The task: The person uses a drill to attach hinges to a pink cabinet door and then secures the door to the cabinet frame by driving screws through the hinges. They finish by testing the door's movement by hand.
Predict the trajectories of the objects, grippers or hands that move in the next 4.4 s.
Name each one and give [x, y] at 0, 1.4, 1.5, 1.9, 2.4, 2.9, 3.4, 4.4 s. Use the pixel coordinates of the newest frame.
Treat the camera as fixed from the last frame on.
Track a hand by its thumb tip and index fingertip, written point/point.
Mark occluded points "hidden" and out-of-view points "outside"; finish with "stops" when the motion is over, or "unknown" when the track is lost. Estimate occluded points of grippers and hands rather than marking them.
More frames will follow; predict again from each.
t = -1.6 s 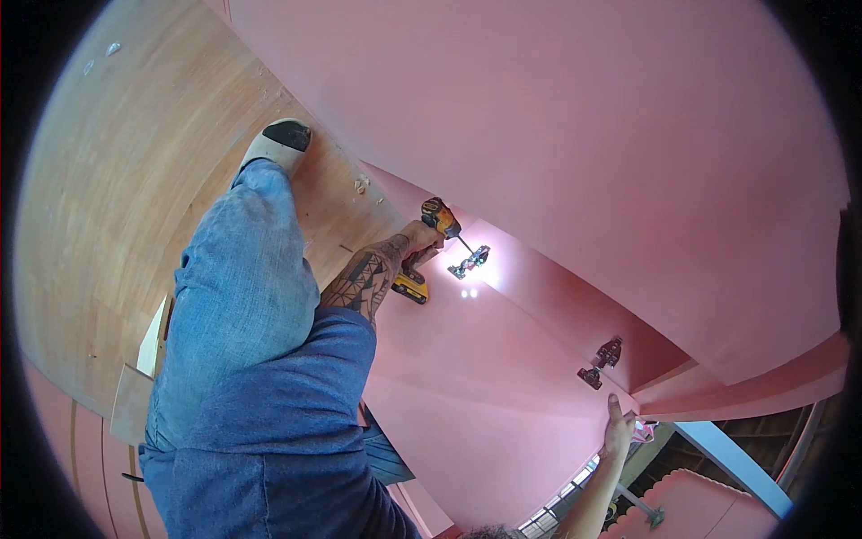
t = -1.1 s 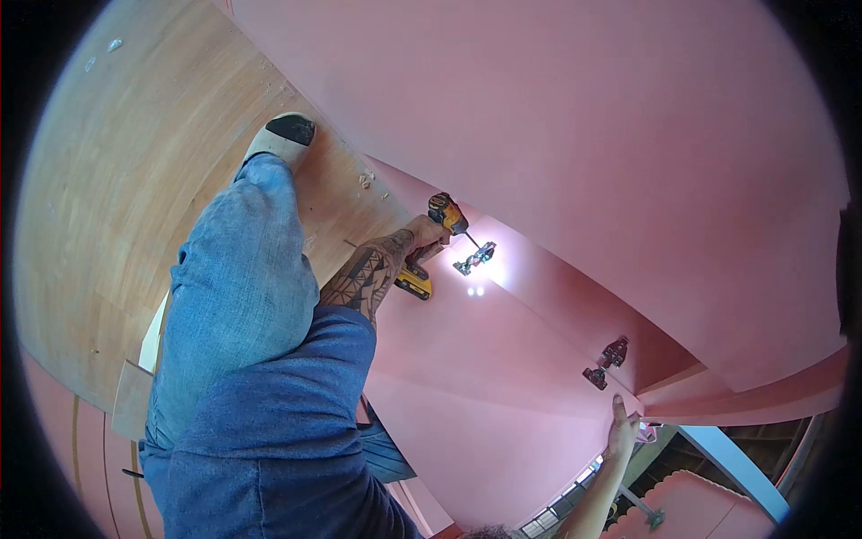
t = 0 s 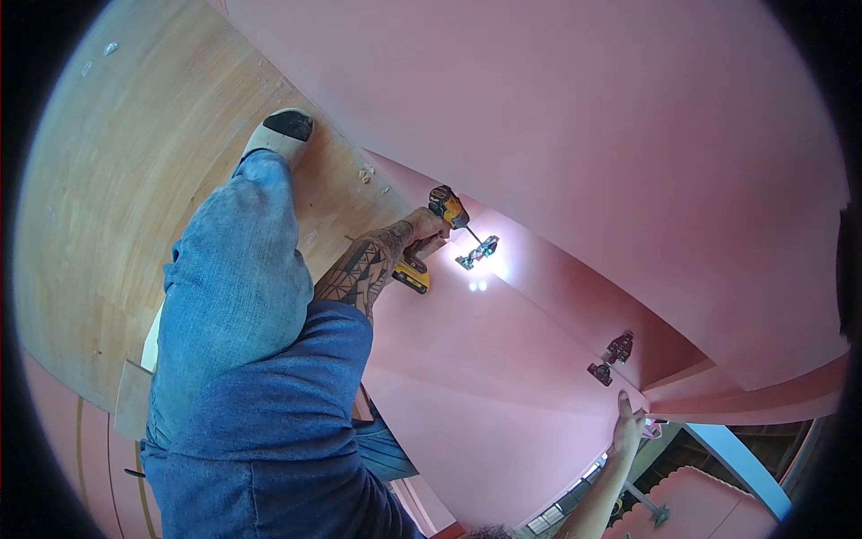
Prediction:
yellow and black cordless drill: [431, 236] [432, 232] [432, 232] [426, 227] [422, 233] [456, 253] [458, 252] [421, 238]
left hand: [449, 232]/[444, 234] [450, 228]/[444, 230] [449, 228]/[443, 230] [442, 223]/[434, 224] [442, 231]/[439, 232] [475, 253]/[472, 258] [474, 249]/[476, 257] [439, 239]/[434, 237]
right hand: [624, 393]/[637, 398] [624, 394]/[639, 399] [622, 395]/[634, 398] [624, 393]/[632, 394] [618, 380]/[626, 391] [554, 335]/[583, 326] [544, 322]/[539, 313] [695, 321]/[699, 318]

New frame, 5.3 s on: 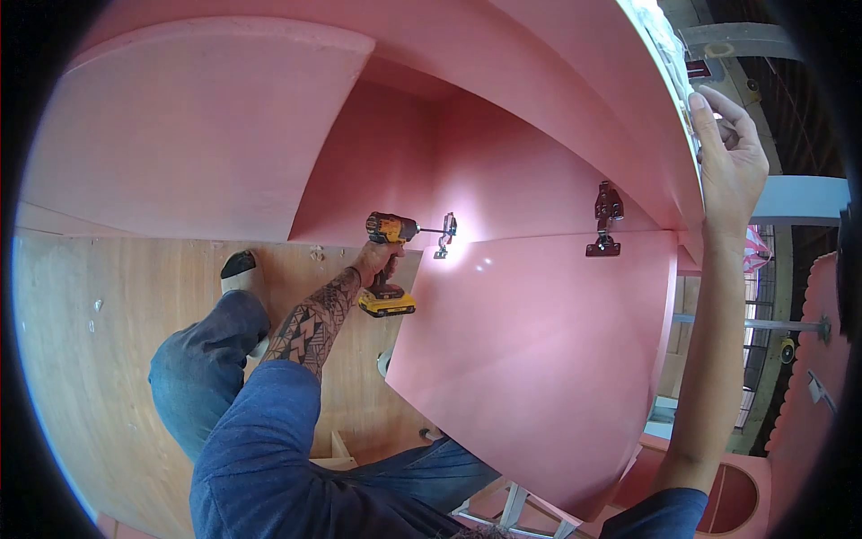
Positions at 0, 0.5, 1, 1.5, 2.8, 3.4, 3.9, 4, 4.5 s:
yellow and black cordless drill: [388, 260] [386, 259] [387, 257] [418, 271] [491, 238] stops
left hand: [403, 252]/[398, 253] [403, 250]/[398, 248] [405, 244]/[400, 244] [448, 255]/[455, 254] [520, 225]/[515, 225] [522, 228]/[516, 235] [522, 232]/[515, 236] stops
right hand: [697, 97]/[704, 92] [704, 103]/[709, 100] [699, 97]/[704, 96] [718, 202]/[715, 200] [663, 124]/[667, 109] [670, 130]/[671, 114] [671, 127]/[672, 113] [677, 128]/[677, 115] [712, 142]/[709, 129]

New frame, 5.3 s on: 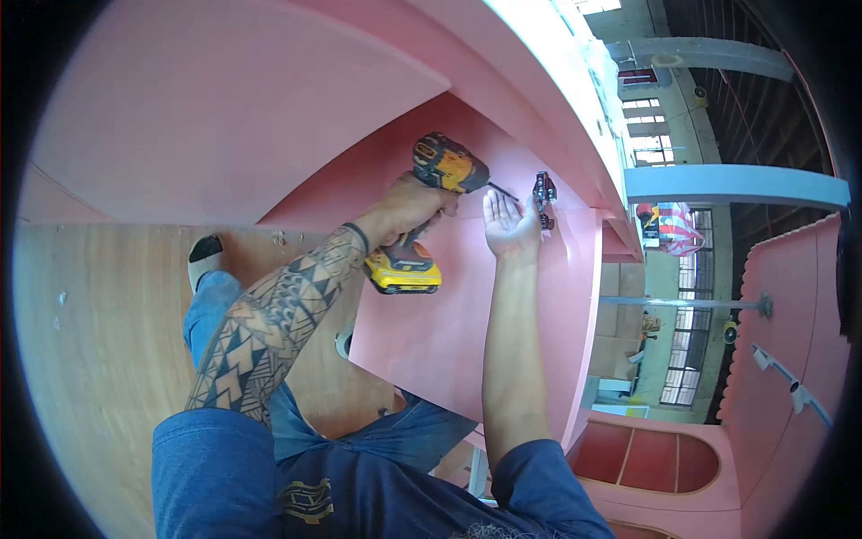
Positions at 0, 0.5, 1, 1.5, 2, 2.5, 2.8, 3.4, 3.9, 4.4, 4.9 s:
yellow and black cordless drill: [424, 210] [430, 200] [450, 208] [454, 213] [454, 202] [451, 204] [433, 198] [395, 209] [378, 201] [344, 233] [353, 239]
pink cabinet door with two metal hinges: [474, 326] [466, 313] [468, 310] [469, 308] [474, 309] [471, 308] [472, 304] [469, 316] stops
left hand: [453, 208]/[449, 206] [457, 196]/[458, 194] [473, 205]/[470, 207] [478, 213]/[473, 207] [479, 199]/[473, 203] [476, 205]/[470, 205] [458, 201]/[458, 196] [419, 205]/[427, 200] [406, 194]/[405, 194] [359, 218]/[357, 225] [367, 226]/[364, 228]
right hand: [533, 195]/[509, 192] [490, 231]/[487, 218] [513, 239]/[506, 226] [523, 237]/[519, 227] [526, 243]/[522, 229] [522, 212]/[515, 211] [537, 203]/[520, 194] [558, 241]/[555, 219] [594, 111]/[593, 103] [591, 106]/[605, 99] [590, 106]/[600, 99]

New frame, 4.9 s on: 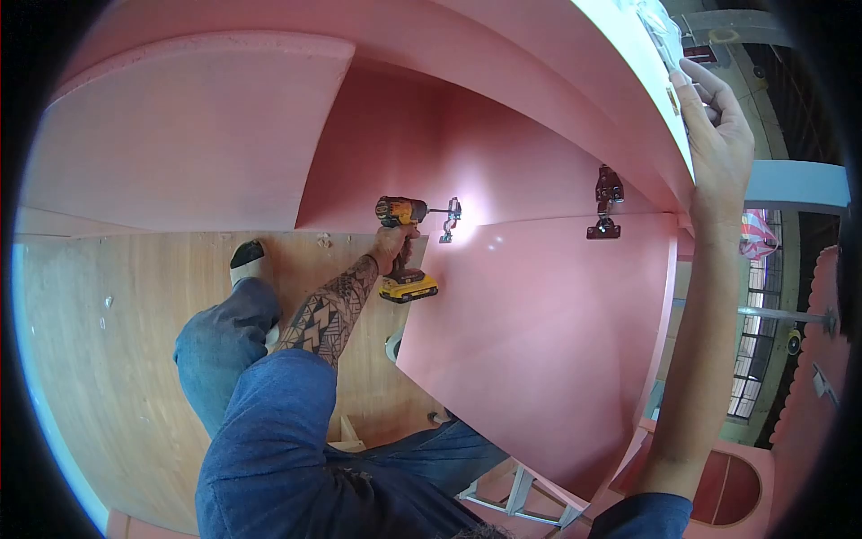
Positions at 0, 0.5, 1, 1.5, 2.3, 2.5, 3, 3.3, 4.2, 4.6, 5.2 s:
yellow and black cordless drill: [403, 247] [403, 249] [401, 248] [404, 246] [400, 238] [405, 226] [459, 217] [454, 219] [469, 221] stops
left hand: [418, 231]/[416, 234] [418, 235]/[413, 240] [415, 233]/[411, 236] [418, 231]/[416, 238] [414, 221]/[412, 230] [424, 210]/[421, 216] [505, 202]/[506, 194] [487, 206]/[485, 207] [494, 213]/[486, 217] stops
right hand: [676, 76]/[682, 68] [677, 75]/[683, 67] [676, 75]/[683, 68] [677, 76]/[683, 69] [677, 75]/[683, 67] [674, 81]/[685, 70] [656, 76]/[670, 66] [641, 70]/[655, 61] [650, 72]/[652, 64] unknown

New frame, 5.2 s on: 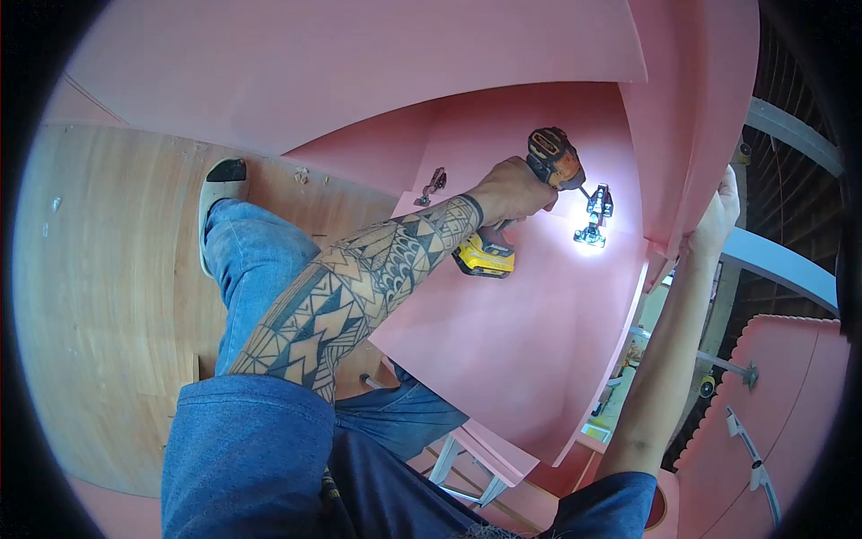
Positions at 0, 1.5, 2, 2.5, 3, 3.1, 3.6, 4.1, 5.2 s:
pink cabinet door with two metal hinges: [509, 322] [496, 312] [494, 310] [489, 310] [487, 310] [487, 310] [482, 309] [491, 302] [508, 323]
left hand: [551, 204]/[539, 204] [563, 201]/[554, 200] [558, 201]/[551, 202] [559, 201]/[551, 201] [568, 203]/[553, 196] [571, 202]/[555, 195] [568, 194]/[557, 195] [576, 200]/[562, 198] [565, 191]/[544, 197]
right hand: [704, 153]/[702, 149] [626, 245]/[627, 252] [622, 246]/[627, 265] [617, 249]/[624, 271] [620, 247]/[626, 268] [619, 247]/[625, 269] [618, 246]/[624, 264] [648, 266]/[664, 267] [709, 197]/[693, 200]

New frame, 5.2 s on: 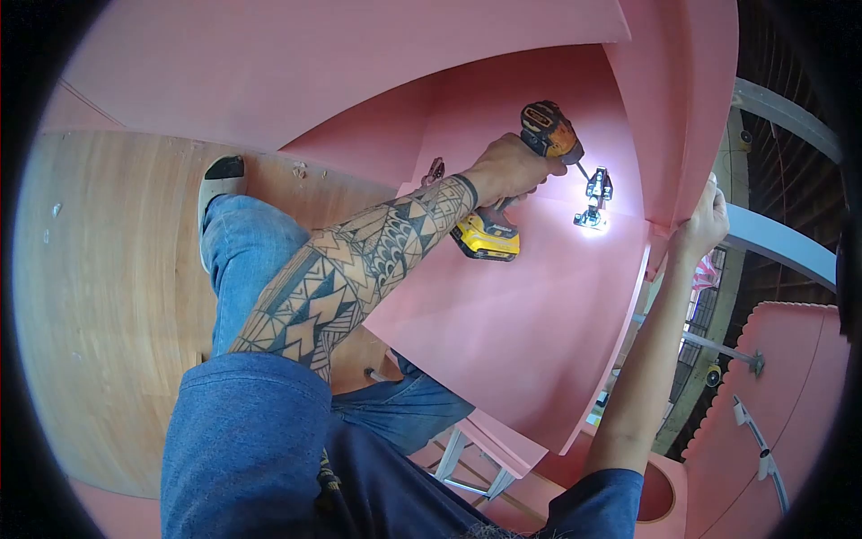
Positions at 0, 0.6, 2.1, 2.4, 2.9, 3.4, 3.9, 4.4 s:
yellow and black cordless drill: [520, 179] [520, 180] [519, 180] [518, 180] [519, 180] [478, 181] [421, 185] [427, 186]
left hand: [563, 173]/[542, 179] [564, 174]/[543, 177] [563, 175]/[546, 178] [564, 175]/[546, 178] [566, 172]/[549, 177] [512, 165]/[501, 175] [452, 162]/[439, 177] [459, 164]/[447, 178]
right hand: [710, 176]/[694, 180] [711, 174]/[694, 177] [709, 162]/[693, 173] [707, 161]/[694, 174] [699, 167]/[694, 172] [721, 175]/[711, 178] [791, 217]/[773, 212] [805, 234]/[786, 228]

